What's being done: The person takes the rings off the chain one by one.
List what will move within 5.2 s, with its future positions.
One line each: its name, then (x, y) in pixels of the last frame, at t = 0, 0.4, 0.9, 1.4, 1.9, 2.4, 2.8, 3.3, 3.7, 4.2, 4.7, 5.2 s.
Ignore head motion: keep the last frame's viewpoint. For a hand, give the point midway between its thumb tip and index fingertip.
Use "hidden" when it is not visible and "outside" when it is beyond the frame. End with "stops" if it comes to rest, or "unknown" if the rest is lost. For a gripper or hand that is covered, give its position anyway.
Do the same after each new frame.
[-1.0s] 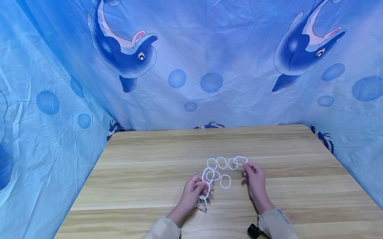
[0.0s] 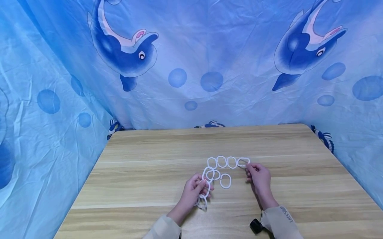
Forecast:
white plastic ring: (244, 162) (243, 163) (238, 165) (234, 168) stops
white plastic ring: (212, 163) (212, 163) (206, 163) stops
white plastic ring: (221, 161) (221, 161) (216, 160) stops
white plastic ring: (232, 163) (231, 162) (226, 163) stops
right hand: (245, 166) (245, 168) (240, 170) (237, 173) (237, 175) (237, 175) (237, 174) (238, 173) (238, 173) (219, 190) (210, 201) (208, 198)

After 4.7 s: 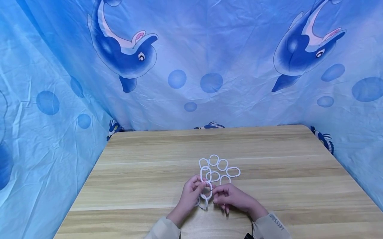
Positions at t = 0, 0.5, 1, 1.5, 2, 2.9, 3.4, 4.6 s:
chain of white plastic rings: (206, 189) (205, 188) (205, 187) (207, 184) (209, 183) stops
right hand: (209, 202) (208, 200) (207, 197) (212, 186) (216, 181) stops

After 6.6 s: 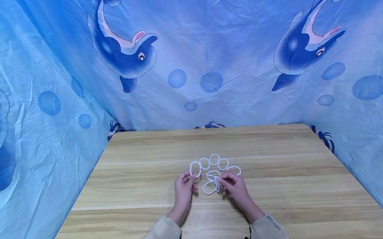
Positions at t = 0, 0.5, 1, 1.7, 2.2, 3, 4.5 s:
left hand: (191, 176) (192, 177) (193, 178) (193, 179) (194, 176) (200, 177) (212, 190)

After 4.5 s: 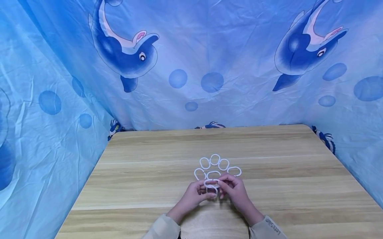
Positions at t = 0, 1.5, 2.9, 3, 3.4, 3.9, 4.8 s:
chain of white plastic rings: (211, 187) (214, 187) (216, 182) (216, 183) (216, 184) (217, 183) (214, 180)
left hand: (213, 191) (212, 192) (208, 189) (209, 191) (210, 193) (211, 194) (206, 187)
right hand: (215, 185) (224, 177) (226, 174) stops

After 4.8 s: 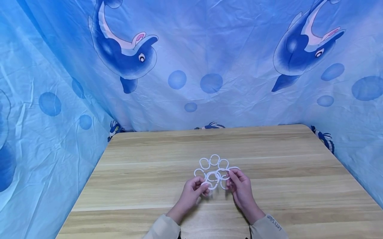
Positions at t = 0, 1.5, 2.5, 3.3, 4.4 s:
right hand: (225, 174) (221, 177) (217, 180) stops

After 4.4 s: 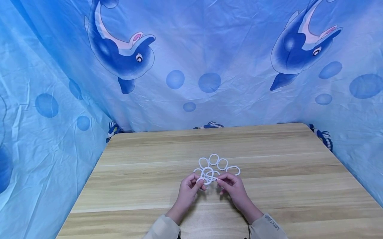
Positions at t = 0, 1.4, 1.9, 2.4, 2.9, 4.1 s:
white plastic ring: hidden (213, 180) (213, 183) (211, 185) (210, 186) (209, 189)

